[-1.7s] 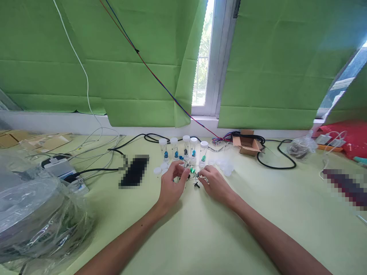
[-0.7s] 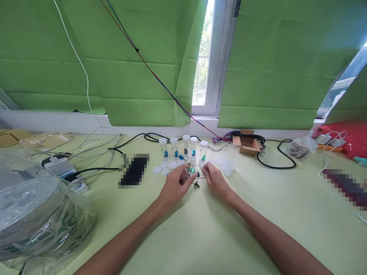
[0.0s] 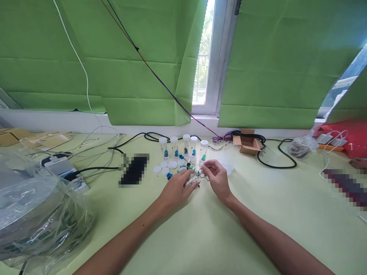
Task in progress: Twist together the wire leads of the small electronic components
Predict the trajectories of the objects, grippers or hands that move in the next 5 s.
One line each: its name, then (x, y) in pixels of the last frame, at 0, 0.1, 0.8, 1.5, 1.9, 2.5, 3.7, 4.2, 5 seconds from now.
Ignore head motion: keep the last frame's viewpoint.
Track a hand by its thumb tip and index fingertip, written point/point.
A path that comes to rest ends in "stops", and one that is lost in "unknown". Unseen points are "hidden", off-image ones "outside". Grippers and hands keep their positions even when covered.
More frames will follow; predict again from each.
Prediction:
clear plastic vial: hidden hidden hidden hidden (192, 194) (202, 186) (200, 181) stops
black component with wire leads: (185, 179) (185, 179) (186, 181) (184, 175) (191, 184) hidden hidden hidden (200, 184)
left hand: (198, 182)/(197, 176) (198, 182)/(197, 175) (197, 179)/(195, 174) (196, 174)/(192, 171) (193, 171)/(188, 174) (182, 172)/(185, 168) (183, 170)/(184, 167) (180, 157)/(185, 164) (185, 163)/(191, 169)
right hand: (202, 166)/(205, 166) (202, 166)/(205, 166) (199, 171)/(200, 172) (199, 169)/(195, 171) (187, 188)/(186, 176) (196, 174)/(195, 168) (193, 178)/(192, 169) (193, 179)/(191, 170) (192, 181)/(190, 173)

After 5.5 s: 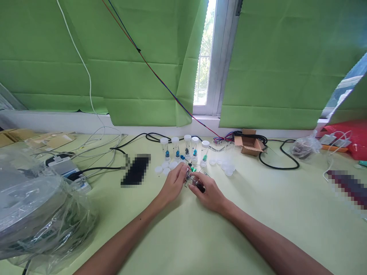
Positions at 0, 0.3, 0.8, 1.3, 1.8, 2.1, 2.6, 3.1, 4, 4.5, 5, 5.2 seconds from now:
clear plastic vial: (196, 183) (196, 183) (196, 183) (195, 184) (195, 184) (196, 184) (202, 177) (203, 178) (201, 182) stops
white vial cap: (186, 173) (185, 173) (184, 174) (184, 175) (184, 175) (184, 175) hidden hidden (173, 174) stops
left hand: (187, 166)/(191, 174) (191, 171)/(192, 174) (188, 170)/(188, 177) (187, 172)/(185, 179) (187, 172)/(184, 179) (186, 171)/(185, 179) (177, 163)/(182, 169) unknown
right hand: (192, 187)/(189, 175) (191, 187)/(188, 176) (190, 187)/(187, 177) (191, 188)/(187, 177) (191, 189)/(187, 180) (190, 187)/(187, 177) (194, 176)/(194, 172) (194, 176)/(195, 175) (190, 186)/(193, 177) stops

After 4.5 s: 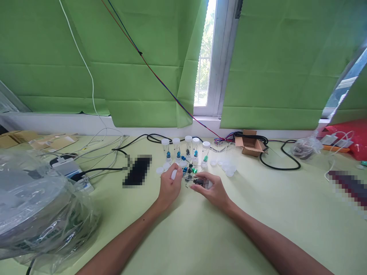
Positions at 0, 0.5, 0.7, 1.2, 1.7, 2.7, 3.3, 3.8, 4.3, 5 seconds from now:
clear plastic vial: (202, 183) (202, 183) (202, 183) (202, 183) (200, 182) (195, 185) (194, 184) (191, 183) (191, 185) (189, 176)
white vial cap: (174, 174) (174, 175) (174, 175) (174, 174) (176, 169) (177, 170) (178, 169) (184, 160) (184, 161) (191, 164)
black component with wire leads: (202, 183) (201, 183) (201, 183) (200, 183) (197, 182) (193, 184) (193, 185) (192, 187) (193, 189) hidden
left hand: (181, 168)/(179, 177) (180, 168)/(179, 178) (181, 169)/(179, 178) (181, 168)/(180, 177) (174, 162)/(181, 166) (184, 171)/(183, 167) (185, 170)/(184, 166) (181, 164)/(186, 156) (182, 164)/(187, 158) (189, 171)/(190, 160)
right hand: (191, 186)/(194, 178) (191, 186)/(194, 178) (191, 187)/(194, 179) (192, 186)/(194, 178) (192, 185)/(192, 178) (189, 189)/(188, 185) (189, 190)/(189, 188) (195, 179)/(182, 191) (195, 179)/(181, 193) (194, 181)/(193, 179)

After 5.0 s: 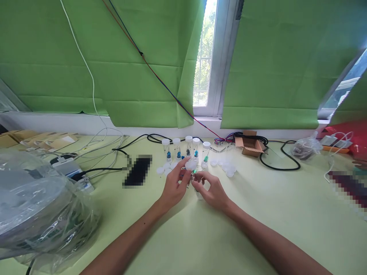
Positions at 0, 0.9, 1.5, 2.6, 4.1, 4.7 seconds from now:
clear plastic vial: (190, 176) (214, 161) (210, 158) stops
white vial cap: (192, 164) (214, 151) (210, 149) stops
blue component with wire leads: hidden (182, 174) (182, 174) (182, 174) (180, 175) (189, 185)
left hand: (190, 171)/(191, 160) (199, 182)/(202, 182) (201, 186)/(205, 189) (177, 176)/(178, 174) (180, 177)/(181, 177) (189, 188)/(192, 186)
right hand: (194, 181)/(193, 179) (210, 166)/(213, 158) (207, 170)/(209, 161) (210, 171)/(210, 174) (209, 174)/(207, 175) (193, 183)/(190, 180)

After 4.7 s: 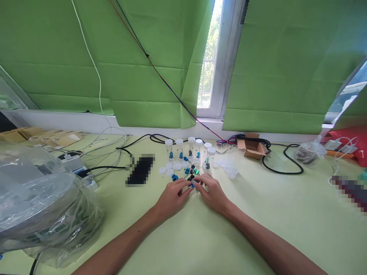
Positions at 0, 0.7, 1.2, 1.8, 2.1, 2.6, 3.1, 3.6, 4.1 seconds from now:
left hand: (191, 189)/(194, 186) (192, 191)/(192, 193) (185, 180)/(187, 179) (184, 176)/(185, 180) (183, 176)/(185, 181) (183, 173)/(185, 178) (191, 183)/(192, 186) (193, 192)/(193, 188) (193, 193)/(192, 195)
right hand: (195, 183)/(192, 181) (195, 189)/(191, 189) (194, 192)/(190, 191) (193, 193)/(189, 192) (193, 193)/(189, 192) (193, 194)/(189, 191) (201, 176)/(199, 173) (203, 175)/(200, 178) (199, 182)/(194, 183)

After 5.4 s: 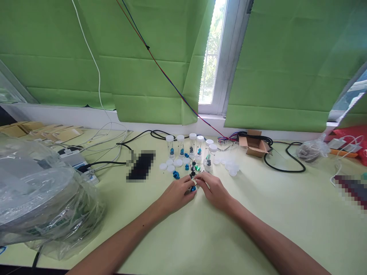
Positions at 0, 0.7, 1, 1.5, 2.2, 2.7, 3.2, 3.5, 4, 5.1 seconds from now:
blue component with wire leads: (194, 189) (194, 188) (195, 188) (195, 188) (190, 181) (185, 175) (182, 174) (182, 174) (183, 174) (192, 188)
left hand: (195, 190)/(198, 189) (195, 191)/(198, 192) (196, 190)/(199, 190) (196, 190)/(197, 192) (194, 183)/(195, 181) (189, 176)/(189, 174) (188, 173)/(186, 175) (187, 173)/(186, 175) (188, 174)/(187, 175) (194, 189)/(197, 187)
right hand: (199, 180)/(194, 183) (198, 179)/(195, 184) (199, 178)/(195, 182) (199, 177)/(194, 174) (205, 170)/(202, 167) (206, 170)/(203, 171) (204, 175)/(201, 174) (200, 178)/(195, 172) (200, 180)/(192, 176) (189, 165)/(174, 162)

